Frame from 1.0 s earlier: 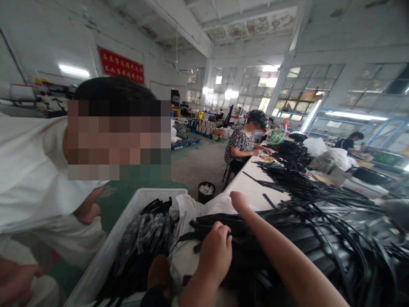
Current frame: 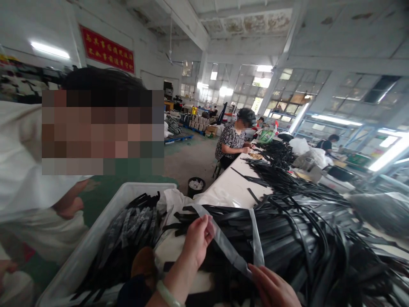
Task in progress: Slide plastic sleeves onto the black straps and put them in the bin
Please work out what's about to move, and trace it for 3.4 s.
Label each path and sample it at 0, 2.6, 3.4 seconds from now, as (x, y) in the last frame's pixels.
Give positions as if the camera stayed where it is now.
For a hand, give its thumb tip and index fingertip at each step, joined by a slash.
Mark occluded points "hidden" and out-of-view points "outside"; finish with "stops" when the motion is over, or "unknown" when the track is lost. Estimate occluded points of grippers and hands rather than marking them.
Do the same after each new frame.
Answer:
clear plastic sleeve: (222, 241) (182, 299) (199, 247)
left hand: (208, 217)/(208, 218) (192, 233)/(185, 243) (205, 249)/(201, 252)
right hand: (258, 284)/(248, 272) outside (238, 258)/(229, 251)

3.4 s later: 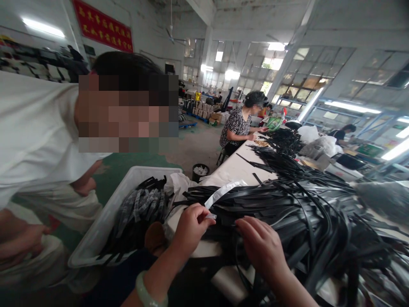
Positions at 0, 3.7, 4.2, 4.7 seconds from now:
black strap: (230, 226) hidden hidden (253, 255)
left hand: (213, 220)/(210, 222) (228, 264)/(225, 270) (226, 250)/(224, 261) (236, 261)/(235, 278)

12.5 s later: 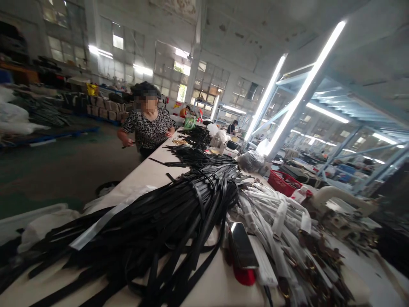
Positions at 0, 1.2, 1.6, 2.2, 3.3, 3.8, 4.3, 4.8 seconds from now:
bundle of black straps: (169, 217) (207, 187) (208, 190) (217, 187) (224, 160) (233, 132) (217, 138) (173, 209)

